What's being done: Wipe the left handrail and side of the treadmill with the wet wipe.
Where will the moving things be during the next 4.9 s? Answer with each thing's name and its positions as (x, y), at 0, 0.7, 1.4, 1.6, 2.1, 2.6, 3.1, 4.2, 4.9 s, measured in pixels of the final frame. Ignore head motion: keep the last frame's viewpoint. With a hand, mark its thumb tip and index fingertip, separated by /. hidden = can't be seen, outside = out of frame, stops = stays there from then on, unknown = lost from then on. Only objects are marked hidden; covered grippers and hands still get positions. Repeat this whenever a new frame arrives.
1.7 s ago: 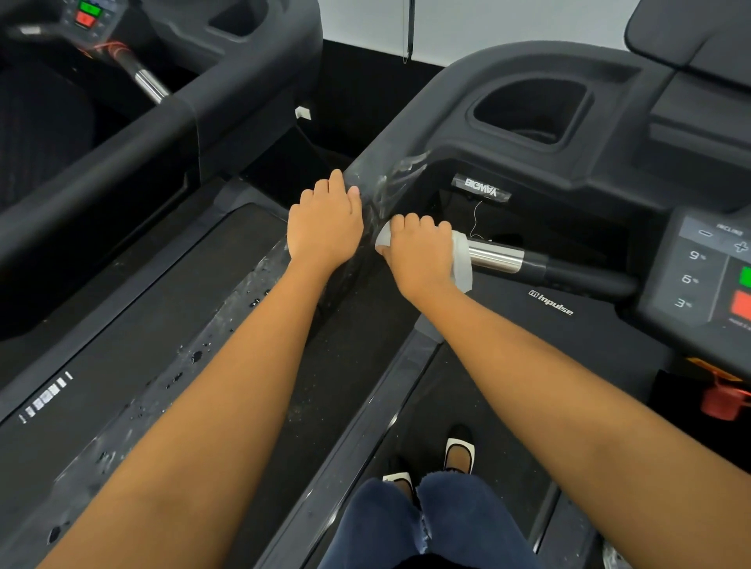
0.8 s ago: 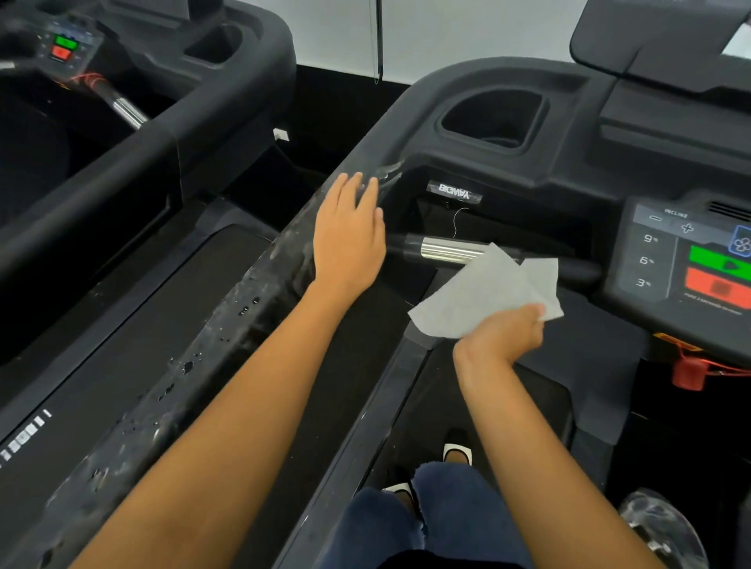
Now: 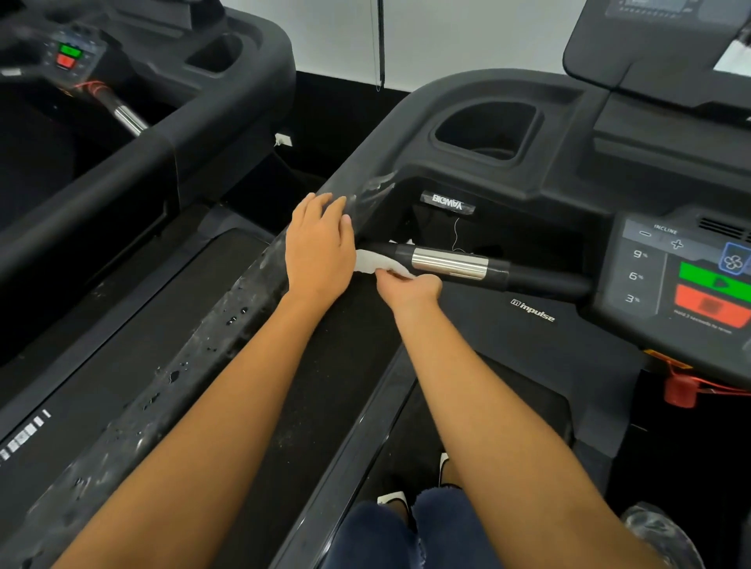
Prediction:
white wet wipe: (378, 262) (401, 222) (384, 147) (369, 193) (370, 205) (335, 206) (348, 192) (286, 247) (224, 285)
left hand: (340, 215)/(336, 199) (310, 206)/(305, 189) (293, 215)/(298, 197) (284, 218)/(299, 201) (280, 219)/(299, 201) (254, 236)/(257, 259) (254, 237)/(265, 279) (181, 316)/(201, 336) (144, 373)/(157, 393)
right hand: (410, 267)/(401, 263) (434, 204)/(415, 191) (355, 172)/(387, 156) (345, 190)/(387, 191) (336, 194)/(375, 215) (298, 226)/(290, 218) (284, 219)/(288, 225) (273, 274)/(255, 255) (244, 285)/(239, 285)

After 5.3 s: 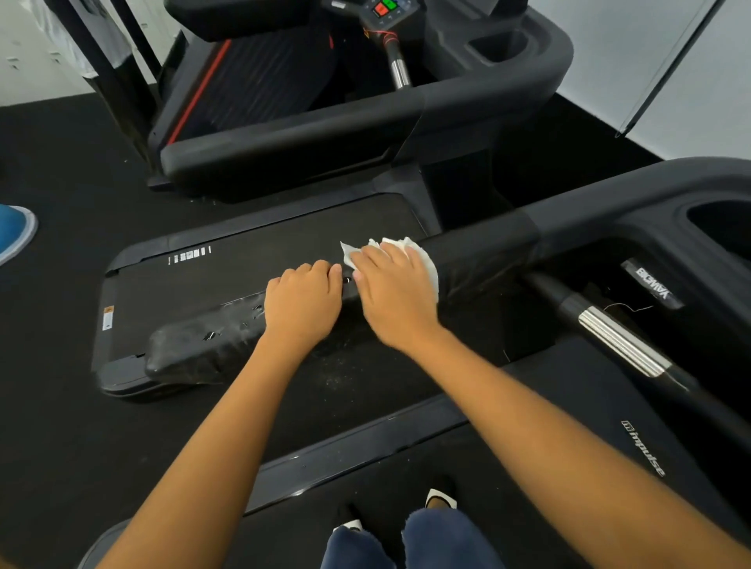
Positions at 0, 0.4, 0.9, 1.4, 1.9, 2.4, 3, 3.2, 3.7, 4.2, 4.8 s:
white wet wipe: (393, 253) (519, 231) (531, 227) (520, 271) hidden hidden (498, 282) (445, 296) (450, 301) (440, 314) (465, 314)
left hand: (332, 266)/(325, 282) (330, 267)/(323, 283) (335, 265)/(332, 285) (404, 253)/(392, 242) (404, 255)/(393, 241) (404, 256)/(393, 242) (405, 256)/(393, 243) (403, 256)/(394, 245) (401, 257)/(389, 243) (402, 263)/(388, 243) (399, 265)/(390, 241)
right hand: (359, 272)/(352, 267) (470, 208)/(478, 229) (491, 251)/(521, 240) (505, 260)/(512, 274) (505, 289)/(494, 288) (493, 279)/(493, 282) (479, 281)/(466, 280) (430, 297)/(420, 294) (459, 300)/(443, 302) (472, 294)/(466, 298) (477, 308)/(469, 308)

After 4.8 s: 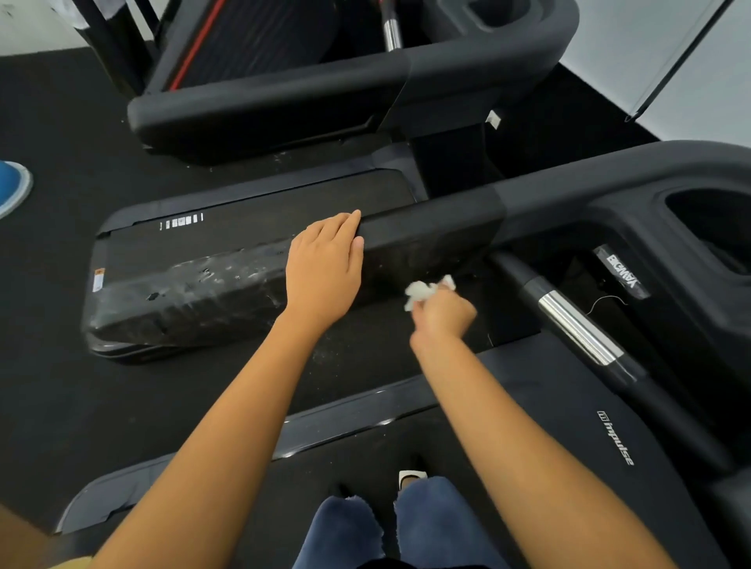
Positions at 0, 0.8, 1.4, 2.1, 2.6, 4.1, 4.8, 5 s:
white wet wipe: (425, 291) (359, 299) (384, 301) (472, 253) (467, 225) (373, 230) (361, 197) (348, 227)
left hand: (355, 236)/(351, 211) (359, 231)/(356, 211) (358, 231)/(355, 214) (358, 231)/(354, 213) (358, 231)/(354, 211) (344, 210)/(345, 199) (331, 171)/(325, 176) (317, 196)/(307, 208)
right hand: (438, 285)/(428, 285) (362, 300)/(365, 295) (391, 298)/(397, 294) (466, 256)/(465, 254) (457, 239)/(455, 239) (398, 228)/(399, 198) (390, 175)/(376, 180) (376, 201)/(376, 223)

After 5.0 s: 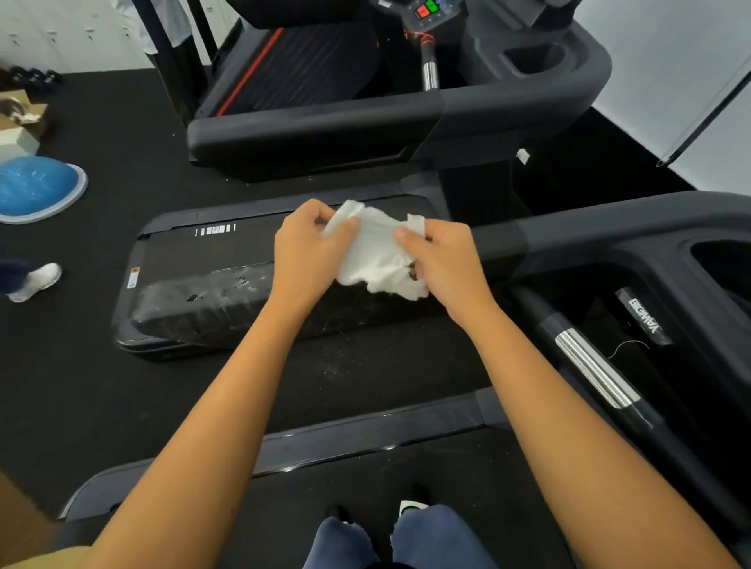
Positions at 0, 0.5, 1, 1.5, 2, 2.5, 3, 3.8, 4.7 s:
white wet wipe: (377, 250) (368, 247) (338, 260) (334, 266) (246, 277) (242, 277) (274, 273) (219, 275) (193, 287)
left hand: (351, 220)/(341, 230) (393, 256)/(379, 255) (343, 249)/(333, 276) (324, 250)/(323, 269) (239, 271)/(238, 285) (235, 273)/(237, 287) (256, 272)/(255, 272) (246, 274)/(250, 266) (158, 278)/(178, 279)
right hand: (405, 228)/(403, 249) (410, 215)/(409, 219) (400, 223)/(410, 258) (392, 236)/(394, 254) (391, 234)/(390, 249) (352, 242)/(354, 259) (357, 242)/(358, 254) (279, 257)/(291, 267) (250, 261)/(267, 271)

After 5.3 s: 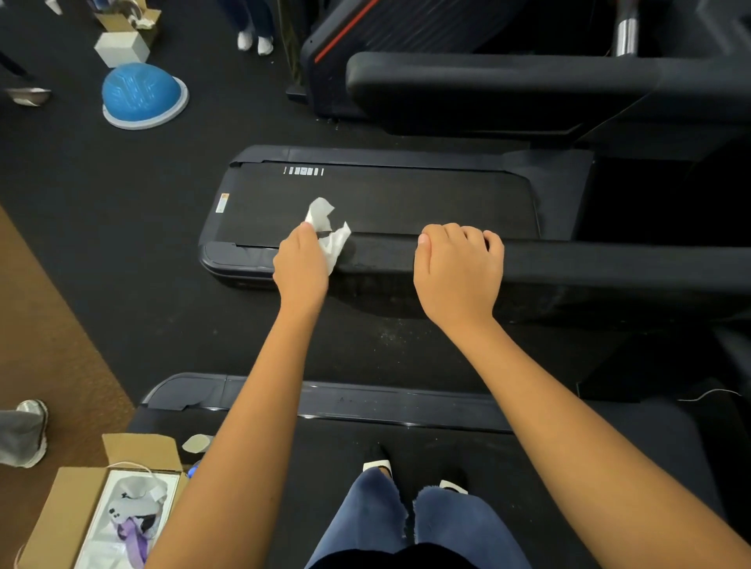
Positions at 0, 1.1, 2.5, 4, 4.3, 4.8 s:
white wet wipe: (327, 235) (329, 241) (428, 315) (422, 290) (408, 289) (503, 336)
left hand: (305, 236)/(320, 246) (322, 250)/(291, 239) (433, 312)/(464, 298) (417, 306)/(412, 312) (393, 306)/(387, 303) (480, 325)/(508, 338)
right hand: (431, 233)/(428, 242) (463, 228)/(460, 253) (461, 248)/(464, 257) (464, 249)/(461, 249) (466, 250)/(460, 242) (547, 284)/(529, 290)

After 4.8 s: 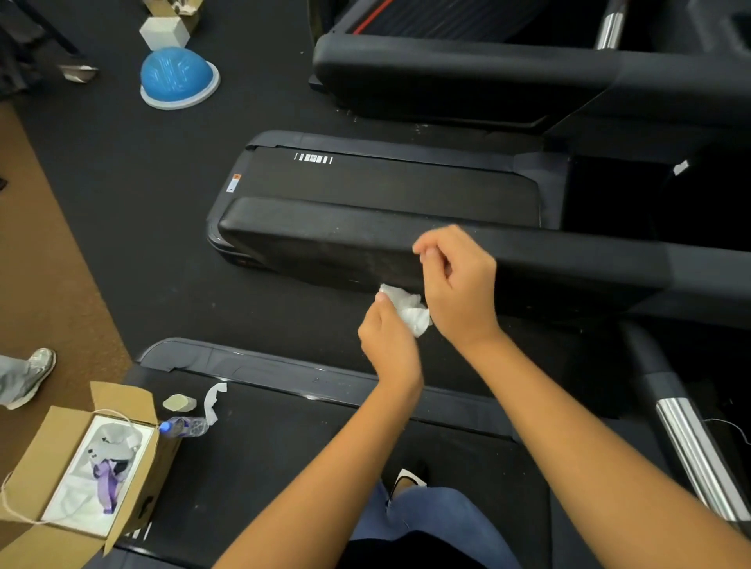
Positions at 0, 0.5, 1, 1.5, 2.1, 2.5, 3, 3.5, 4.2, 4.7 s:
white wet wipe: (406, 309) (403, 311) (447, 309) (441, 286) (482, 322) (362, 270) (416, 262) (435, 274) (368, 292) (387, 297)
left hand: (385, 296)/(411, 311) (409, 291)/(411, 286) (338, 209)/(352, 193) (347, 218)/(366, 196) (348, 218)/(365, 200) (356, 213)/(373, 198) (356, 216)/(373, 199) (373, 211)/(391, 199) stops
right hand: (437, 257)/(419, 261) (402, 313)/(402, 312) (425, 309)/(448, 296) (425, 296)/(432, 297) (490, 334)/(486, 337) (343, 271)/(346, 261) (401, 276)/(394, 260) (393, 259)/(446, 273) (355, 261)/(382, 276) (380, 278)/(397, 293)

